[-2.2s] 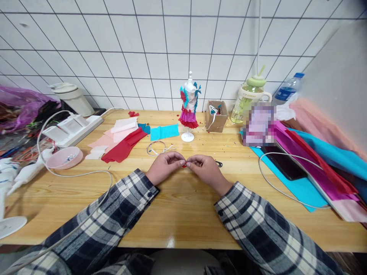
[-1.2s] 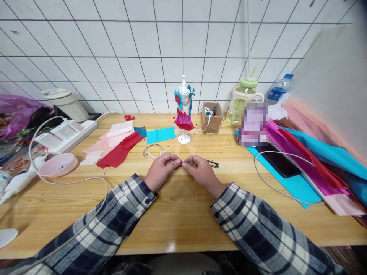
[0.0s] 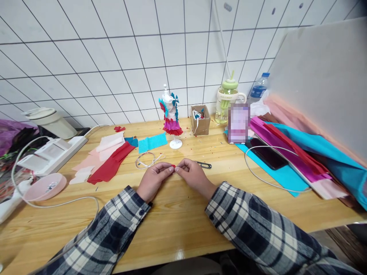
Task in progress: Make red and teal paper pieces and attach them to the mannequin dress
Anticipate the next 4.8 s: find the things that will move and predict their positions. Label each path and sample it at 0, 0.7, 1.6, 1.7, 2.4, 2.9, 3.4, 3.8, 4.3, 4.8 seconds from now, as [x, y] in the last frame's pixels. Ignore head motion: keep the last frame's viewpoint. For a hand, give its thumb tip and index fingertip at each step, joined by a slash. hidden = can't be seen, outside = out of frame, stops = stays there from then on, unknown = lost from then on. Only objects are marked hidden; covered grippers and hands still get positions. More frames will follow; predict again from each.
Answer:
small folded red paper piece: [174, 167] [175, 165] [176, 169] [177, 170] [175, 169] [176, 173] [175, 169] [173, 169] [174, 168] [177, 138]
left hand: [175, 169]/[174, 168] [174, 168]/[175, 164] [176, 170]/[174, 173] [175, 172]/[174, 174] [175, 171]/[174, 172] [177, 174]/[175, 175] [175, 171]/[175, 172] [173, 169]/[173, 171] [173, 167]/[173, 171] [173, 144]/[168, 138]
right hand: [176, 169]/[177, 170] [177, 167]/[177, 168] [176, 173]/[176, 174] [177, 176]/[177, 176] [177, 170]/[177, 170] [178, 173]/[178, 173] [176, 169]/[176, 169] [175, 169]/[176, 170] [174, 167]/[175, 170] [179, 135]/[178, 140]

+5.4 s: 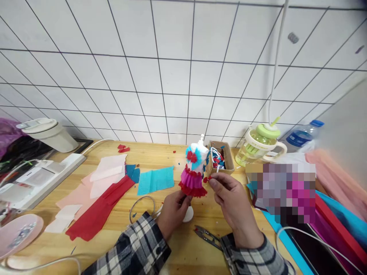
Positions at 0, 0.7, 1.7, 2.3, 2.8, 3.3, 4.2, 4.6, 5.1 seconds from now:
small mannequin with paper dress: [194, 173] [194, 173] [197, 177] [200, 178] [199, 178] [193, 175] [172, 179] [178, 183] [186, 180]
left hand: [191, 196]/[190, 203] [191, 196]/[191, 206] [191, 201]/[190, 212] [193, 200]/[191, 213] [193, 201]/[191, 214] [188, 193]/[190, 198] [178, 190]/[181, 191] [182, 189]/[183, 192] [183, 195]/[183, 186]
right hand: [209, 181]/[209, 179] [207, 178]/[206, 177] [206, 178]/[206, 182] [211, 179]/[213, 177] [208, 180]/[208, 177] [229, 200]/[228, 193] [227, 247]/[220, 244] [227, 245]/[220, 242] [229, 244]/[222, 241]

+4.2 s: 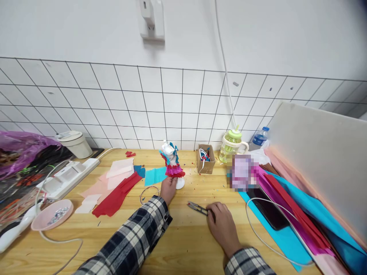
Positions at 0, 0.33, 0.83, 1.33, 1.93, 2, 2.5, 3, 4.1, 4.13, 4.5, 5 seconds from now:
small mannequin with paper dress: [173, 163] [177, 166] [182, 164] stops
red crepe paper scrap: [130, 154] [130, 154] [130, 154] [130, 154] [132, 155] [133, 155] [134, 156] [158, 197] [187, 209] [188, 210] [188, 215] [191, 218]
left hand: [176, 177]/[179, 180] [179, 177]/[180, 181] [180, 182]/[180, 176] [127, 190]/[131, 185] [134, 156]/[135, 156] [135, 156]/[136, 156] [133, 154]/[133, 154] [157, 189]/[158, 189] [175, 222]/[174, 224] [177, 228]/[175, 231] [180, 214]/[186, 203] [194, 234]/[196, 227]
right hand: [211, 212]/[207, 211] [212, 211]/[207, 211] [213, 211]/[209, 211] [213, 213]/[209, 212] [211, 211]/[207, 211] [211, 210]/[207, 211] [211, 210]/[208, 210] [216, 207]/[214, 206] [195, 212]/[192, 210] [196, 212]/[193, 211] [193, 222]/[190, 223] [198, 218]/[193, 217]

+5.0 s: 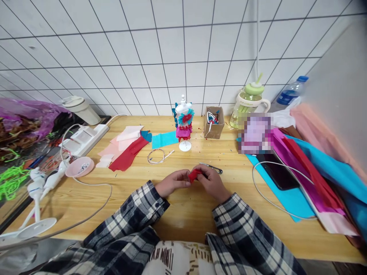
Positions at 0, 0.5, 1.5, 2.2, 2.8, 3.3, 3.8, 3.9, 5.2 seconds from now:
red crepe paper scrap: [193, 175] [196, 163] [186, 172] [184, 168] [178, 172] [181, 174] [181, 175] [181, 173] [185, 171]
thin red paper offcut: hidden [186, 169] [218, 142] stops
black thread snips: [214, 169] [214, 169] [214, 169] [214, 169] [189, 170] [185, 175] [186, 174] [185, 173] [189, 174]
left hand: [193, 186]/[195, 181] [185, 169]/[186, 169] [188, 170]/[188, 159] [186, 165]/[186, 165] [185, 166]/[184, 169] [188, 170]/[187, 172] [186, 168]/[185, 170] [186, 167]/[184, 169] [188, 170]/[187, 172]
right hand: [198, 175]/[193, 174] [203, 168]/[197, 160] [193, 168]/[188, 166] [198, 163]/[201, 160] [195, 170]/[197, 171] [191, 174]/[193, 177] stops

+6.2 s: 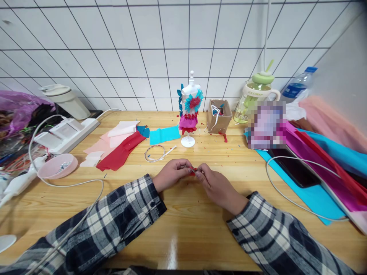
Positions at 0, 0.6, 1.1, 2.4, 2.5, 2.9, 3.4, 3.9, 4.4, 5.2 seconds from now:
black thread snips: [196, 171] [197, 170] [197, 168] [223, 162] stops
thin white tape roll: [155, 153] [155, 153] [155, 153] [155, 153] [155, 153] [155, 153] [160, 158] [148, 142] [181, 168] [175, 180]
left hand: [196, 170]/[193, 173] [196, 170]/[194, 173] [196, 171]/[196, 173] [186, 165]/[187, 148] [180, 159]/[181, 148] [148, 163]/[150, 158] [163, 163]/[163, 161] [150, 155]/[156, 150] [180, 183]/[184, 180] [192, 193]/[197, 172]
right hand: [196, 173]/[198, 177] [197, 172]/[199, 176] [198, 171]/[200, 175] [195, 184]/[188, 182] [197, 181]/[189, 181] [202, 174]/[194, 173] [199, 172]/[194, 165] [201, 171]/[195, 166] [188, 179]/[187, 171] [189, 188]/[186, 188]

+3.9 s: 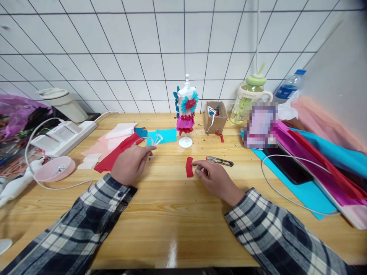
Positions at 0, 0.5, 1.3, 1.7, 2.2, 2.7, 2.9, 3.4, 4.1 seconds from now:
thin white tape roll: [146, 143] [178, 167] [170, 179] [160, 173] [164, 175] [165, 173] [167, 174] [175, 178] [169, 173]
left hand: [148, 156]/[155, 151] [178, 182]/[182, 179] [189, 191]/[194, 171] [186, 180]/[184, 180] [184, 181]/[183, 184] [182, 178]/[182, 180] [184, 180]/[182, 182] [185, 185]/[190, 182] [176, 187]/[179, 188]
right hand: [198, 171]/[192, 166] [186, 179]/[185, 171] [187, 187]/[184, 187] [185, 191]/[186, 179] [191, 182]/[188, 182] [197, 176]/[190, 163] [189, 182]/[186, 179] [199, 176]/[191, 173] [199, 174]/[190, 172]

